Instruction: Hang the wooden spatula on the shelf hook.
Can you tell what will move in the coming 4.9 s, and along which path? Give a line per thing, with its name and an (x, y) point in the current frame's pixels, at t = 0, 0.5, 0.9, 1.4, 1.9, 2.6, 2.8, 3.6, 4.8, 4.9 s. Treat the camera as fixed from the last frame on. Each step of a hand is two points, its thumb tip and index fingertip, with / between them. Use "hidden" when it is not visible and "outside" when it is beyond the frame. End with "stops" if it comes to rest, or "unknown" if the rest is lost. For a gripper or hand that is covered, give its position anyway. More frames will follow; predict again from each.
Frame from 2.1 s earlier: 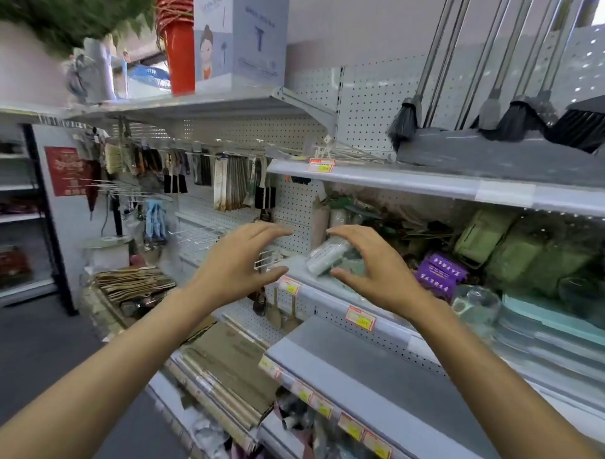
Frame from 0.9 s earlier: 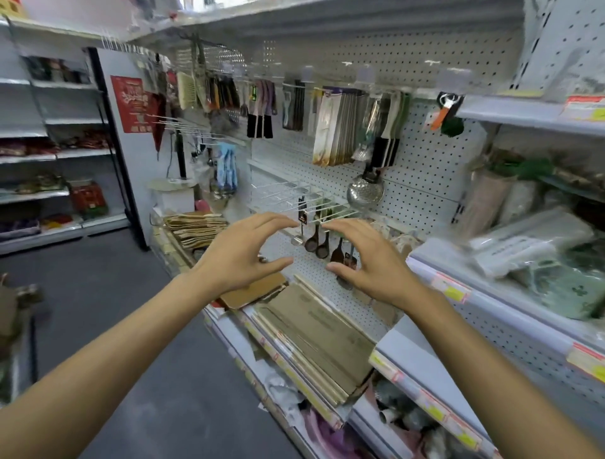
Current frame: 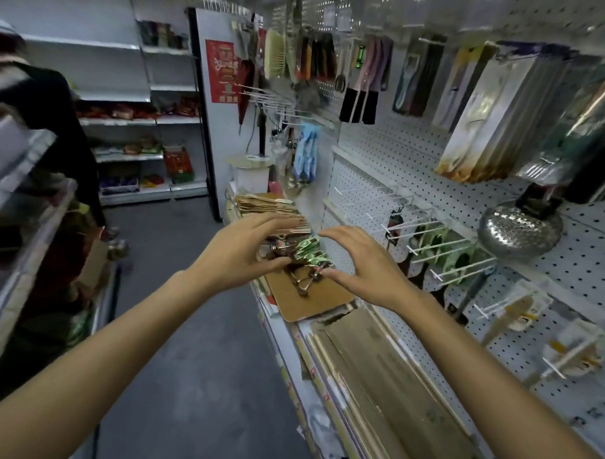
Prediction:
wooden spatula with white tag: hidden hidden hidden hidden hidden hidden hidden (271, 223) (267, 211) (264, 207)
wooden spatula with white tag: hidden hidden hidden hidden hidden hidden hidden (266, 216) (263, 203) (261, 201)
left hand: (291, 259)/(294, 222) (242, 219)/(246, 194) (202, 189)/(210, 172) (202, 177)/(208, 163) (220, 163)/(226, 155) (231, 164)/(240, 160) (235, 170)/(244, 168) (262, 214)/(265, 214) (258, 204)/(263, 204) (255, 202)/(260, 202)
right hand: (322, 270)/(320, 232) (263, 221)/(262, 194) (221, 190)/(225, 169) (217, 177)/(220, 161) (233, 165)/(238, 152) (239, 165)/(248, 159) (241, 170)/(251, 167) (273, 215)/(272, 224) (272, 210)/(269, 208) (268, 206)/(265, 204)

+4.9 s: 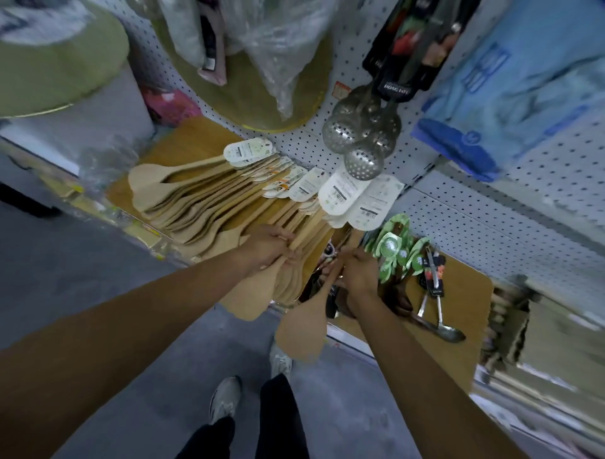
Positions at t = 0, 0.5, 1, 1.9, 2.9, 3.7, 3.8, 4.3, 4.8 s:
wooden spatula with white tag: (340, 265) (448, 378) outside outside outside outside outside outside outside
wooden spatula with white tag: (298, 241) (399, 345) outside outside outside outside outside outside outside
left hand: (290, 258)/(293, 243) (387, 373)/(390, 357) outside outside outside outside outside outside outside
right hand: (345, 256)/(337, 258) (455, 380)/(449, 398) outside unknown

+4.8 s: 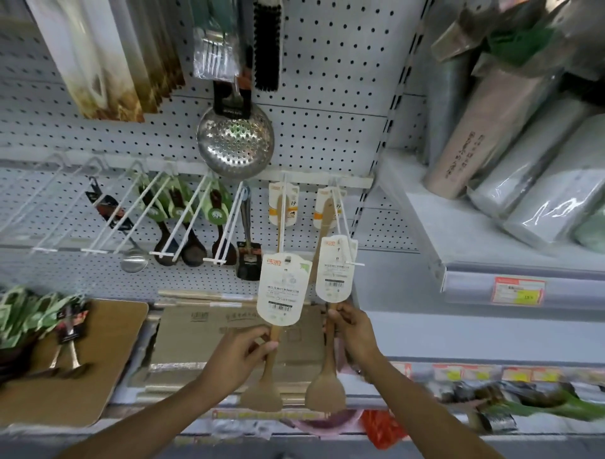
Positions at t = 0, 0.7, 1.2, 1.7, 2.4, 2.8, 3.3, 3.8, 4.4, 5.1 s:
wooden spatula with white tag: (331, 324) (326, 271) (322, 244) stops
wooden spatula with white tag: (274, 333) (275, 336) (276, 348) (277, 351) (278, 350) (278, 328) (279, 289) (282, 264) (282, 242) (282, 242)
left hand: (276, 342)/(276, 347) (279, 339)/(275, 343) (280, 352)/(275, 360) (277, 374)/(276, 375) (270, 388)/(273, 389) (272, 363)/(272, 367) (274, 315)/(276, 317) (279, 296)/(279, 290) (216, 297)/(218, 281) outside
right hand: (328, 310)/(326, 316) (326, 256)/(326, 257) (295, 346)/(288, 320) (276, 326)/(274, 316) (276, 322)/(273, 313) (275, 297)/(274, 287) (280, 259)/(282, 254) (279, 235)/(281, 237) (246, 282)/(239, 270) outside

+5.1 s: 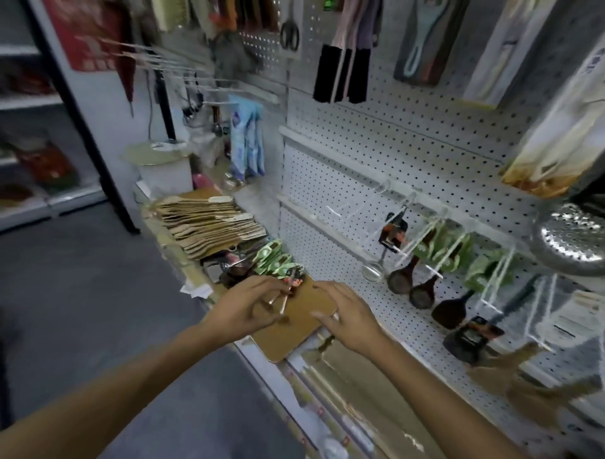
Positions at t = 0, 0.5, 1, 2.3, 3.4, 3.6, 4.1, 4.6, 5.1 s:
wooden spatula with white tag: hidden hidden hidden (206, 219) (221, 239) (222, 237) (213, 227) (213, 221) (238, 256)
wooden spatula with white tag: hidden hidden hidden (199, 217) (213, 232) (212, 229) (206, 223) (207, 215) (243, 233)
left hand: (282, 317)/(287, 289) (166, 265)/(169, 241) (161, 212)/(161, 197) (188, 222)/(197, 218) (210, 233)/(213, 233) (212, 229)/(213, 231) (201, 226)/(205, 225) (193, 223)/(198, 218) (224, 240)/(234, 236)
right hand: (311, 312)/(311, 283) (193, 261)/(197, 235) (178, 213)/(178, 196) (200, 224)/(206, 223) (221, 239)/(217, 239) (224, 238)/(219, 237) (214, 227)/(212, 226) (209, 225)/(211, 223) (231, 260)/(232, 260)

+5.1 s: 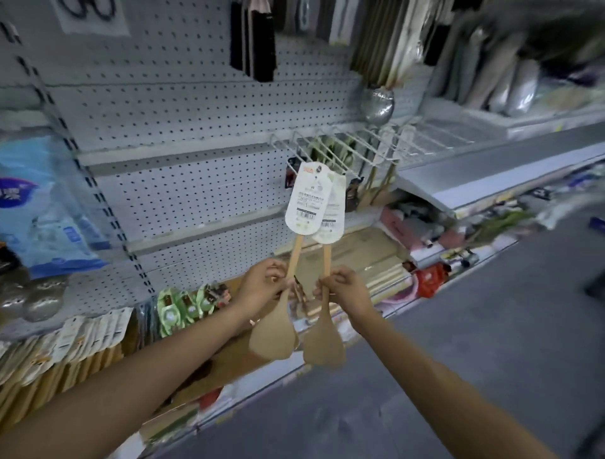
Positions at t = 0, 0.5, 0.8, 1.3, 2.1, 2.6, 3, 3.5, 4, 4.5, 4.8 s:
wooden spatula with white tag: (327, 270) (444, 241) (468, 233) (461, 208) (450, 206) (439, 206) (425, 187) (409, 172) (402, 164) stops
wooden spatula with white tag: (293, 260) (418, 230) (442, 222) (441, 198) (450, 192) (455, 190) (453, 184) (452, 187) (454, 192) (452, 192) (444, 194)
left hand: (293, 283)/(288, 273) (414, 252)/(412, 244) (438, 240)/(441, 229) (441, 211)/(442, 207) (449, 200)/(448, 200) (451, 199)/(453, 200) (450, 192)/(447, 197) (448, 196)/(444, 199) (444, 206)/(445, 206) (450, 212)/(443, 217) (434, 219)/(435, 219)
right hand: (322, 281)/(325, 279) (446, 253)/(446, 252) (469, 240)/(469, 239) (463, 205)/(461, 208) (457, 194)/(458, 199) (449, 191)/(446, 197) (436, 171)/(436, 175) (425, 170)/(428, 168) (445, 190)/(438, 186) (438, 185)/(435, 182) (432, 182)/(430, 180)

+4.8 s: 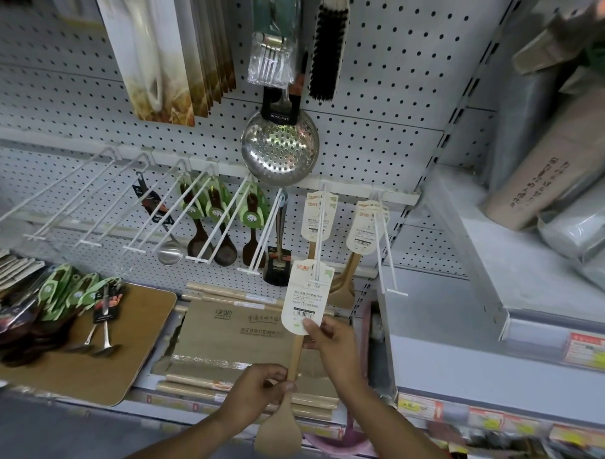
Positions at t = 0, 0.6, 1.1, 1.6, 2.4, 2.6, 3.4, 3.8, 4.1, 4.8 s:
wooden spatula with white tag: (295, 358) (307, 296) (307, 278) (301, 254) hidden hidden hidden hidden hidden hidden
left hand: (290, 385)/(293, 387) (305, 319)/(309, 322) (304, 303)/(303, 290) (214, 307)/(220, 289) outside outside outside outside outside outside
right hand: (307, 321)/(303, 314) (315, 262)/(315, 271) (316, 260)/(327, 249) (264, 303)/(257, 284) outside outside outside outside outside outside

